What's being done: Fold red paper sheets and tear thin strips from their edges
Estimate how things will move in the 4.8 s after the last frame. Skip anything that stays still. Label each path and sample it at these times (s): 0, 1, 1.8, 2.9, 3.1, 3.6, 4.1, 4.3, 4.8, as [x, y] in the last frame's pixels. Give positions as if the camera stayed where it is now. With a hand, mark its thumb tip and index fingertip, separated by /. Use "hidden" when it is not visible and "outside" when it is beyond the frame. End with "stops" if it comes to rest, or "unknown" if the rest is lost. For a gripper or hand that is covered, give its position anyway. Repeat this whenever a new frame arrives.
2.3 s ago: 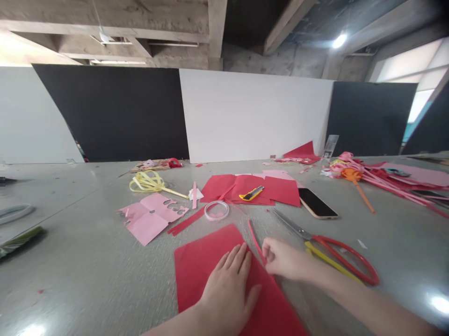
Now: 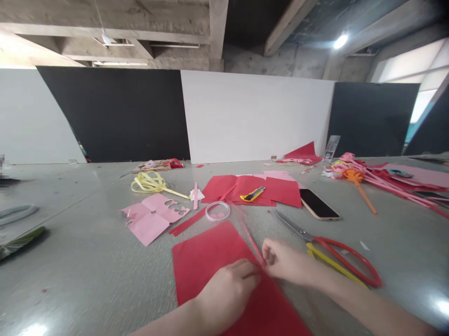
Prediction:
large red paper sheet: [226, 279] [226, 280] [226, 280] [231, 288] stops
thin red paper strip: [254, 243] [253, 246] [255, 245] [258, 247] [258, 251] [255, 248] [256, 247] [257, 247] [260, 252]
left hand: [254, 280]/[271, 282] [253, 281]/[270, 283] [253, 281]/[268, 283] [266, 309]/[284, 303] stops
right hand: [274, 270]/[268, 262] [281, 276]/[272, 267] [280, 277]/[272, 268] [278, 270]/[275, 270] [280, 276]/[278, 274] [284, 277]/[278, 275] [281, 273]/[277, 275] [281, 273]/[277, 275] [282, 276]/[280, 276]

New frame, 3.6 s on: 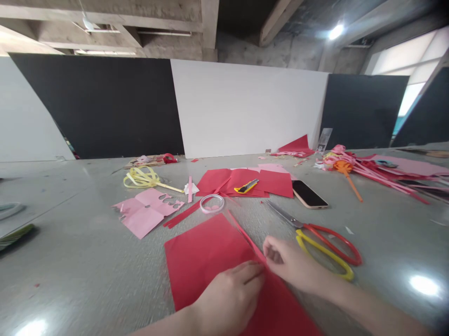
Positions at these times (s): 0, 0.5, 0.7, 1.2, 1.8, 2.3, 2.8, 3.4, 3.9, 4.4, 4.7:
thin red paper strip: [247, 236] [248, 236] [248, 236] [252, 240] [258, 253] [252, 238] [252, 242] [252, 242] [254, 244] stops
left hand: [255, 289]/[270, 288] [256, 290]/[271, 287] [255, 291]/[270, 288] [256, 290]/[273, 285] [256, 291]/[272, 285] [255, 291]/[274, 281] [256, 291]/[274, 280] [255, 291]/[271, 284] [273, 328]/[273, 282] stops
right hand: [273, 261]/[268, 260] [271, 258]/[267, 260] [271, 258]/[267, 260] [271, 260]/[270, 261] [273, 264]/[272, 264] [278, 266]/[272, 264] [281, 269]/[273, 266] [284, 272]/[274, 267] [273, 261]/[269, 258] stops

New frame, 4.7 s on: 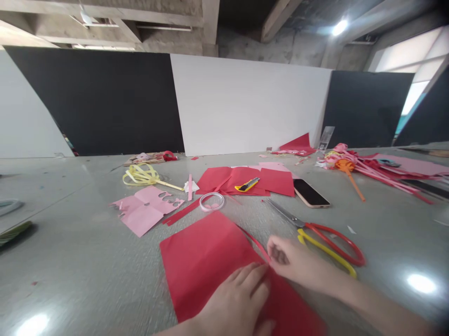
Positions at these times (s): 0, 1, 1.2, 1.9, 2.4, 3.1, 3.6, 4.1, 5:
thin red paper strip: [257, 244] [256, 243] [256, 242] [256, 243] [258, 245] [249, 242] [249, 241] [249, 245] [249, 237]
right hand: [276, 261]/[273, 261] [281, 264]/[276, 263] [282, 265]/[276, 263] [287, 268]/[279, 265] [291, 277]/[282, 270] [275, 261]/[270, 261] [278, 266]/[276, 265] stops

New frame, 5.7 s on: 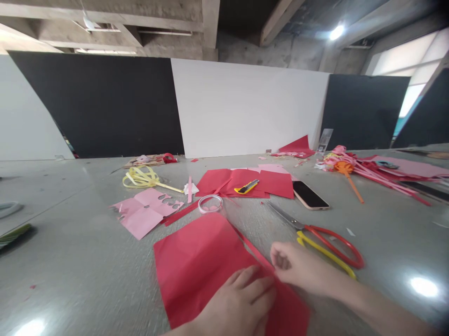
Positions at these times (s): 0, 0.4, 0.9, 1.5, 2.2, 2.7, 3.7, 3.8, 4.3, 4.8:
thin red paper strip: [250, 245] [248, 237] [251, 246] [248, 241] [244, 238] [245, 232] [246, 235] [245, 243] [248, 239] [246, 236]
left hand: [268, 315]/[279, 293] [268, 315]/[279, 294] [267, 315]/[278, 294] [253, 298]/[264, 283] [259, 303]/[273, 296] [260, 302]/[273, 296] [257, 304]/[272, 293] [258, 304]/[272, 294] [259, 305]/[273, 293] [264, 308]/[279, 294]
right hand: [285, 273]/[279, 271] [285, 273]/[280, 271] [291, 277]/[282, 272] [277, 266]/[271, 264] [272, 264]/[268, 263] [268, 260]/[265, 262] [279, 273]/[273, 268] [281, 270]/[273, 268] [283, 271]/[275, 268] [286, 273]/[276, 269]

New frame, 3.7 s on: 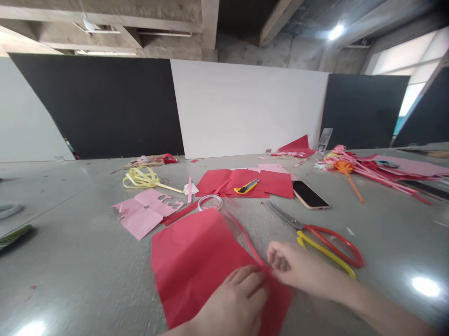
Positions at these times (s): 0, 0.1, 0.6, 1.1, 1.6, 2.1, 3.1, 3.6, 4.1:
large red paper sheet: [212, 273] [212, 273] [212, 274] [212, 273] [212, 273] [212, 274] [211, 274] [210, 272] [185, 280]
thin red paper strip: [246, 235] [245, 243] [247, 239] [246, 236] [246, 244] [249, 243] [254, 240] [251, 230] [249, 242]
left hand: [257, 304]/[272, 293] [257, 304]/[272, 293] [259, 305]/[273, 293] [264, 308]/[279, 294] [273, 322]/[286, 300] [274, 324]/[285, 299] [274, 331]/[291, 309] [271, 322]/[287, 306] [253, 279]/[267, 260]
right hand: [279, 273]/[273, 268] [281, 270]/[273, 267] [283, 271]/[275, 268] [286, 273]/[276, 269] [291, 279]/[279, 272] [291, 282]/[280, 273] [299, 285]/[285, 277] [302, 280]/[292, 274] [284, 242]/[273, 236]

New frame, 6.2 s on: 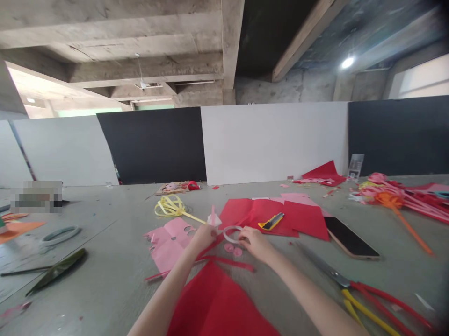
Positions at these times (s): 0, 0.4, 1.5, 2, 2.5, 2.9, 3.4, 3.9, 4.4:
large red paper sheet: [215, 313] [215, 313] [215, 313] [215, 313] [215, 313] [215, 313] [215, 313] [219, 315] [221, 323]
thin red paper strip: [203, 259] [203, 259] [203, 259] [198, 256] [206, 251] [210, 249] hidden hidden hidden
bunch of red paper strips: hidden [215, 241] hidden [215, 240] [218, 235] [221, 231] [218, 244] [216, 247] hidden
white tape roll: [234, 234] [250, 211] [252, 208] [252, 203] [253, 201] [256, 199] [232, 231] [231, 240] [231, 242]
right hand: [241, 239]/[238, 244] [255, 216]/[253, 216] [258, 212]/[256, 213] [259, 208]/[256, 208] [260, 206]/[256, 207] [262, 205]/[258, 205] [236, 239]/[233, 244] [235, 251]/[229, 248] [233, 247]/[235, 250]

